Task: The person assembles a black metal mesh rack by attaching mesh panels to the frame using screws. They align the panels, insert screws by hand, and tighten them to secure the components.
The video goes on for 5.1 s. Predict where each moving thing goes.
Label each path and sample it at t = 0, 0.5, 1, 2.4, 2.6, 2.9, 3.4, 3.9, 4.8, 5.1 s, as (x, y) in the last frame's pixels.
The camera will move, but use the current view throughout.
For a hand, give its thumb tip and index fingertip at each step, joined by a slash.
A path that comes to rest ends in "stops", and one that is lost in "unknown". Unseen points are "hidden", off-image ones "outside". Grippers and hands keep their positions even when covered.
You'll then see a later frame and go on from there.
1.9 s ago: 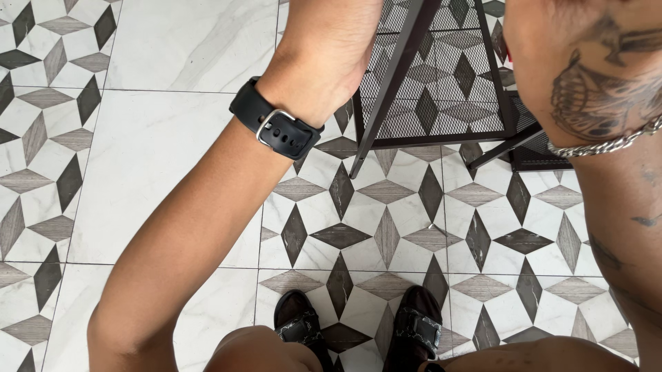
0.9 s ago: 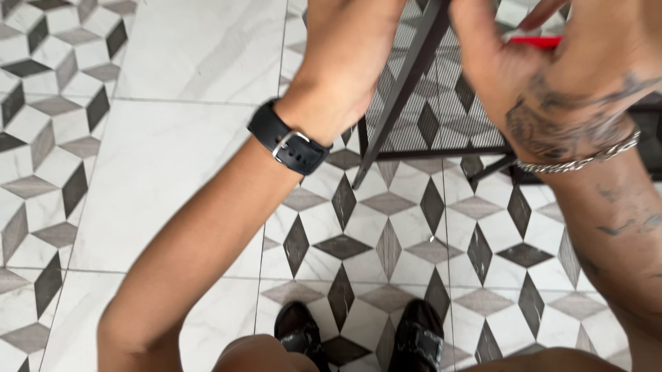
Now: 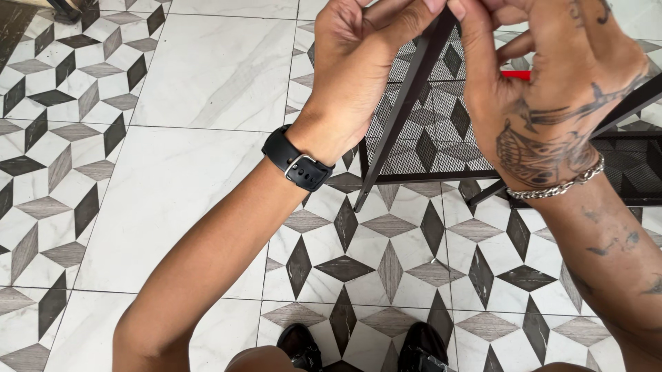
left hand: (429, 7)/(434, 3) (429, 9)/outside (442, 27)/(442, 3) (445, 24)/(443, 4) (447, 20)/(446, 6) stops
right hand: (484, 19)/outside (476, 21)/(489, 2) (486, 20)/(493, 10) (491, 31)/(507, 15) (487, 28)/(504, 14) (495, 26)/(513, 7) (502, 29)/(506, 7) (497, 24)/(509, 2) (496, 27)/(510, 16) (496, 25)/(510, 18)

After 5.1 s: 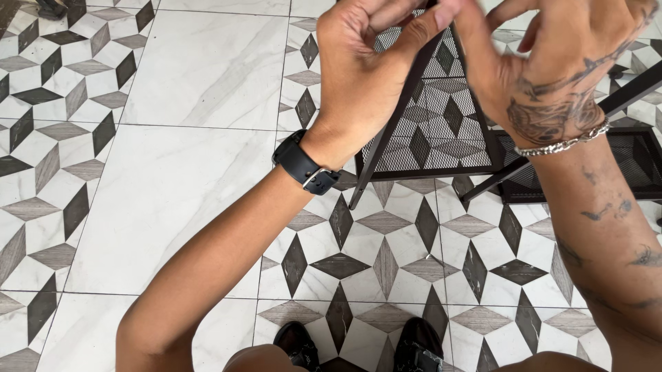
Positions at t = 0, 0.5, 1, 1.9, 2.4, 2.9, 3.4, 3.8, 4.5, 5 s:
silver Allen key: (422, 258) (422, 258) (422, 258) (422, 258) (422, 258) (422, 258) (435, 245) (446, 235) (560, 19) outside
left hand: (443, 16)/outside (440, 20)/outside (440, 20)/outside (443, 22)/outside (388, 179)/(398, 171) (381, 274)/(392, 250) (360, 254)/(369, 238) (322, 152)/(334, 139) (455, 36)/outside (464, 39)/outside
right hand: (489, 22)/(502, 15) (484, 26)/(498, 24) (485, 23)/(495, 15) (490, 19)/(511, 1) (504, 172)/(511, 173) (449, 288)/(466, 271) (435, 270)/(431, 259) (446, 238)/(443, 233) (528, 46)/(554, 54) (495, 25)/(506, 36)

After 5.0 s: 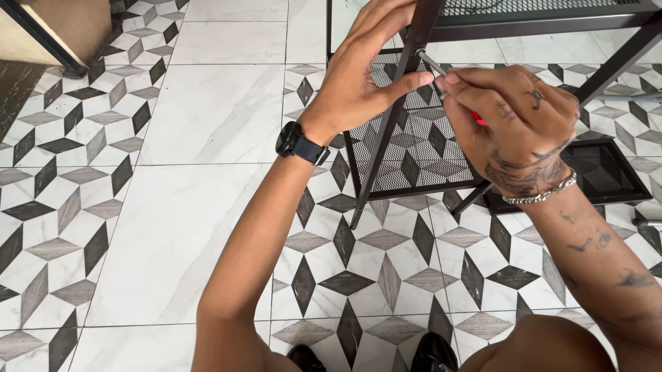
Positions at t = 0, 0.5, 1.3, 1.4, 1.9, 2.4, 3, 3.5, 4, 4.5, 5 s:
silver Allen key: (433, 67) (425, 67) (418, 70) (420, 70) (425, 72) (422, 66) (424, 68) (426, 69) (420, 64) (424, 70) (423, 65)
right hand: (445, 78)/(452, 85) (431, 107)/(426, 86) (422, 106)/(434, 91) (424, 113)/(448, 96) (426, 103)/(450, 89) (427, 104)/(427, 73) (439, 112)/(433, 88) (436, 118)/(432, 88) (430, 98)/(427, 76) (438, 105)/(448, 82) (436, 90)/(435, 66)

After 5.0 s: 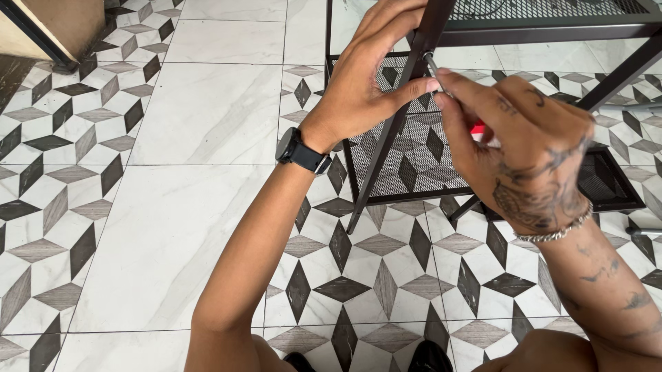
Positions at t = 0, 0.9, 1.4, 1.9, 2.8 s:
right hand: (445, 99)/(446, 74) (424, 114)/(436, 91) (440, 111)/(450, 89) (444, 104)/(453, 84) (436, 123)/(443, 101)

